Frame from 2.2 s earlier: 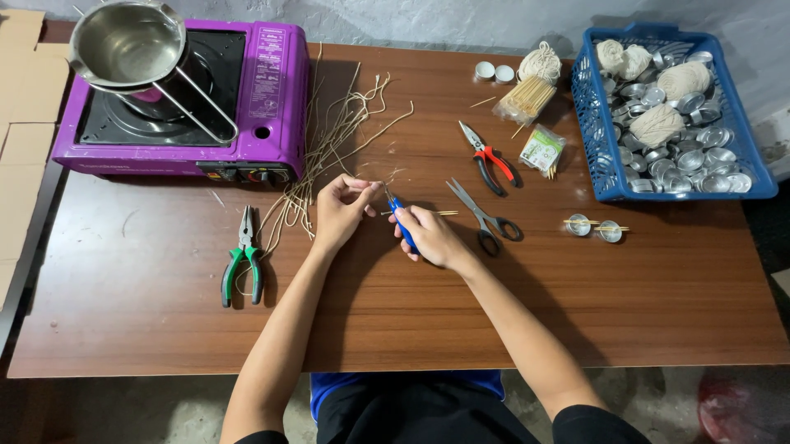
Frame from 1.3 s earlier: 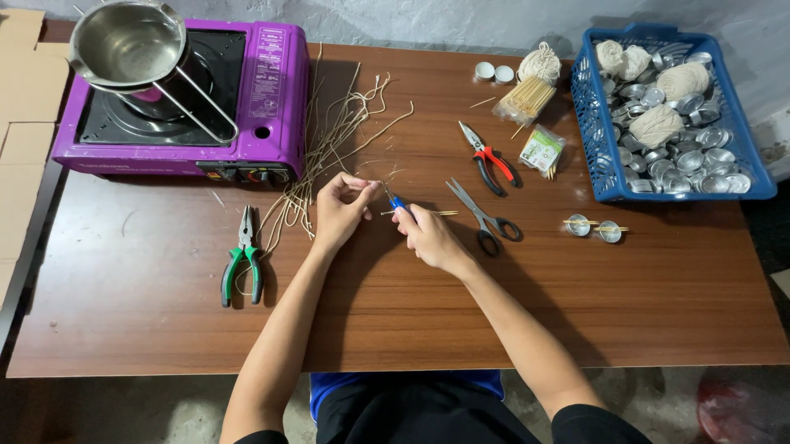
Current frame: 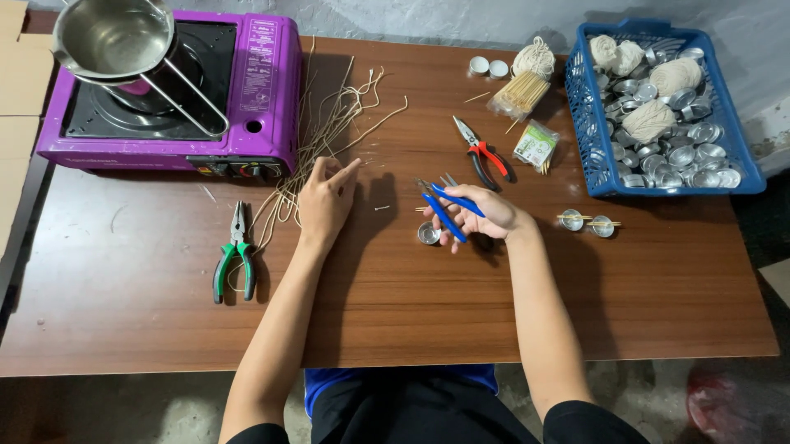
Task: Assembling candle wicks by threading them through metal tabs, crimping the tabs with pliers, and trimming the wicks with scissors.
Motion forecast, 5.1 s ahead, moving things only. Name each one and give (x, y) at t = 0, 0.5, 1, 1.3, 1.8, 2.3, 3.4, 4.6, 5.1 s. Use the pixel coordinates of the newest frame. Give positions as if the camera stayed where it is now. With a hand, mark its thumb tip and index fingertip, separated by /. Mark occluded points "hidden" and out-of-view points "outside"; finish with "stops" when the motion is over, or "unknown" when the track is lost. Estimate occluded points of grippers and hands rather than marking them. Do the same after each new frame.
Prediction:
blue-handled wire cutters: (444, 207) (445, 204) (448, 199) (446, 190) (443, 186) (446, 185) (457, 186) (454, 190) (458, 173)
thin copper wire piece: hidden hidden hidden hidden hidden hidden hidden (424, 180) (392, 173)
left hand: (353, 173)/(359, 164) (358, 181)/(344, 136) (361, 181)/(361, 160) (347, 171)/(353, 167) (344, 106)/(346, 112) (348, 136)/(349, 115) (376, 131)/(373, 111) (423, 190)/(423, 177) (384, 178)/(385, 173)
right hand: (443, 188)/(430, 216) (445, 190)/(429, 210) (441, 194)/(434, 200) (446, 200)/(443, 192) (439, 205)/(443, 176) (442, 204)/(447, 171) (451, 203)/(453, 173) (450, 208)/(443, 182) (453, 194)/(457, 163)

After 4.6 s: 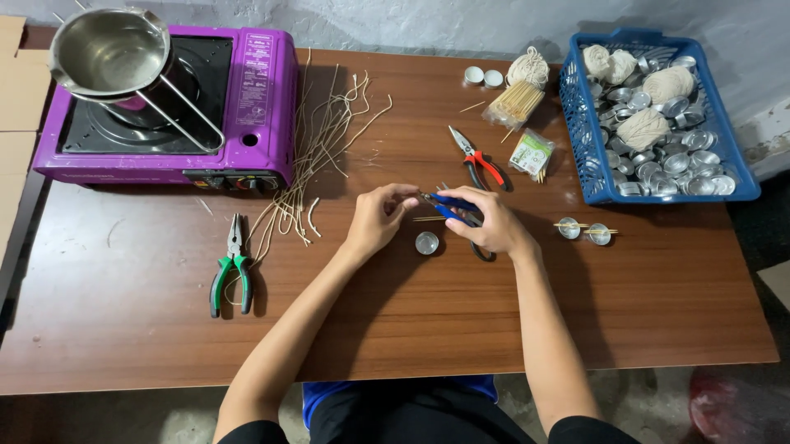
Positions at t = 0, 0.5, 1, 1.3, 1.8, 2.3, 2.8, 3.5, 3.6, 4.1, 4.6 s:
blue-handled wire cutters: (448, 205) (453, 187) (422, 142) (418, 141) (429, 149) stops
pair of wooden toothpicks: (431, 218) (431, 218) (431, 218) (431, 218) (431, 218) (430, 221) (437, 215) (423, 214) (423, 215) (420, 209) (418, 207)
thin copper wire piece: (420, 192) (387, 186) (381, 187) (386, 189) (389, 191) (397, 193) (405, 193) hidden hidden hidden (422, 201)
left hand: (419, 203)/(419, 190) (379, 191)/(381, 186) (369, 196)/(367, 190) (373, 196)/(370, 191) (376, 198)/(372, 193) (386, 203)/(381, 200) (399, 206)/(397, 202) (418, 214)/(422, 208) (417, 212)/(419, 208) (417, 207)/(420, 202) (410, 204)/(413, 201)
right hand: (445, 222)/(438, 196) (449, 207)/(452, 175) (415, 157)/(438, 144) (414, 156)/(437, 135) (458, 192)/(457, 187) (435, 224)/(436, 219) (438, 220)/(446, 218) (422, 221)/(424, 218) (420, 220)/(422, 218) (423, 215)/(421, 210) (419, 213)/(417, 207)

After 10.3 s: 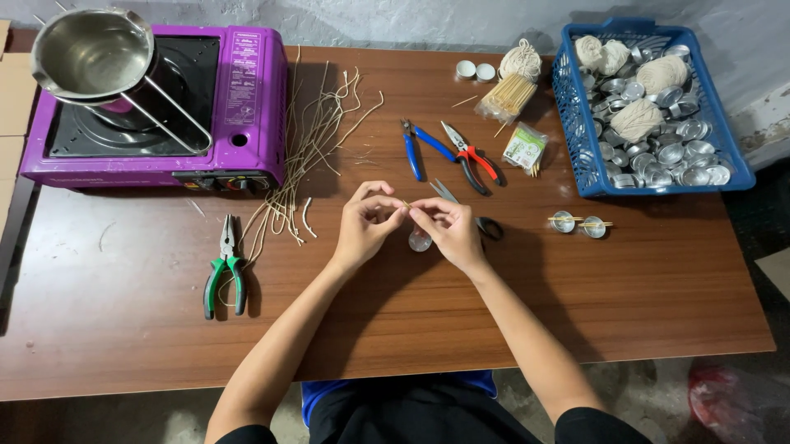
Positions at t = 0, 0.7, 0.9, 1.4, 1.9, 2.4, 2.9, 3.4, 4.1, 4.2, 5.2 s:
pair of wooden toothpicks: (407, 206) (406, 221) (408, 230) (410, 223) (409, 205) (408, 206) (409, 215) (405, 209) (406, 207) (407, 209) (411, 211)
left hand: (404, 210)/(402, 204) (401, 211)/(401, 213) (388, 212)/(385, 221) (391, 214)/(391, 216) (400, 210)/(398, 211) (403, 205)/(397, 208) (406, 209)/(403, 214) (401, 204)/(400, 210) (402, 204)/(403, 210) (404, 206)/(404, 210) (409, 207)/(414, 206)
right hand: (412, 213)/(410, 206) (412, 220)/(408, 224) (413, 229)/(410, 230) (420, 224)/(415, 224) (418, 207)/(411, 209) (415, 206)/(410, 216) (412, 210)/(411, 227) (409, 212)/(407, 209) (405, 217)/(409, 207) (405, 218)/(409, 210) (411, 220)/(413, 211)

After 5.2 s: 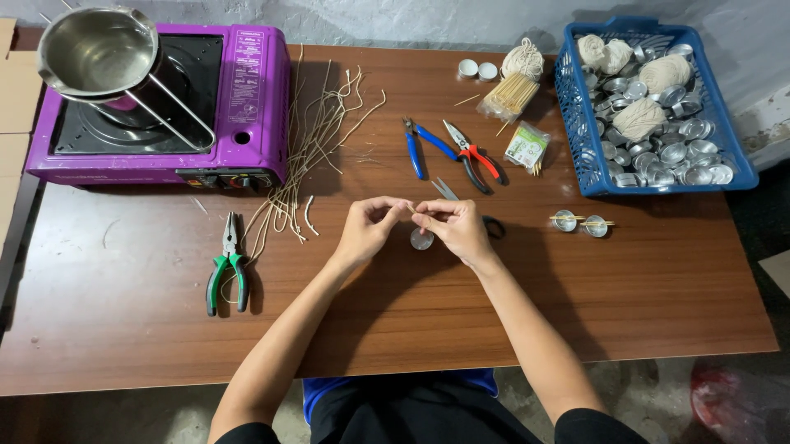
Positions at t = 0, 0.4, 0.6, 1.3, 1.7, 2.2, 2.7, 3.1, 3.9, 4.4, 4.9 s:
pair of wooden toothpicks: (412, 210) (414, 211) (413, 211) (412, 213) (410, 211) (414, 211) (411, 209) (406, 214) (410, 209) (408, 207) (386, 187)
left hand: (410, 205)/(415, 205) (410, 211)/(414, 206) (409, 210)/(413, 209) (409, 208)/(412, 209) (406, 206)/(407, 210) (411, 207)/(411, 205) (406, 207)/(405, 204) (401, 206)/(399, 208) (406, 207)/(404, 205) (404, 205)/(404, 202) (381, 190)/(387, 185)
right hand: (412, 218)/(414, 210) (414, 217)/(417, 212) (412, 218)/(415, 213) (410, 216)/(412, 214) (408, 219)/(410, 213) (418, 216)/(413, 212) (417, 213)/(412, 208) (410, 219)/(407, 213) (413, 215)/(412, 210) (406, 213)/(409, 207) (465, 178)/(484, 164)

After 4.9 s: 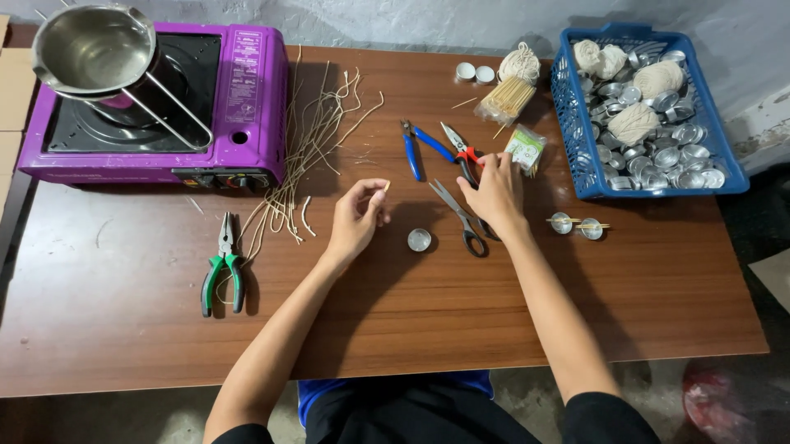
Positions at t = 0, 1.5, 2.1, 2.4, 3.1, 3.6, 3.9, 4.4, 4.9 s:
red and black needle-nose pliers: (465, 153) (424, 216) stops
pair of wooden toothpicks: (384, 189) (394, 192) (393, 194) (397, 192) (399, 188) stops
left hand: (380, 192)/(386, 186) (393, 198)/(381, 180) (393, 200)/(380, 181) (391, 197)/(380, 180) (394, 193)/(394, 189) stops
right hand: (463, 180)/(482, 167) (434, 231)/(442, 230) (427, 236)/(437, 234) (420, 232)/(433, 238) (418, 231)/(432, 236) (419, 230)/(434, 232) (417, 229)/(432, 225) (420, 232)/(435, 234) (418, 232)/(433, 228)

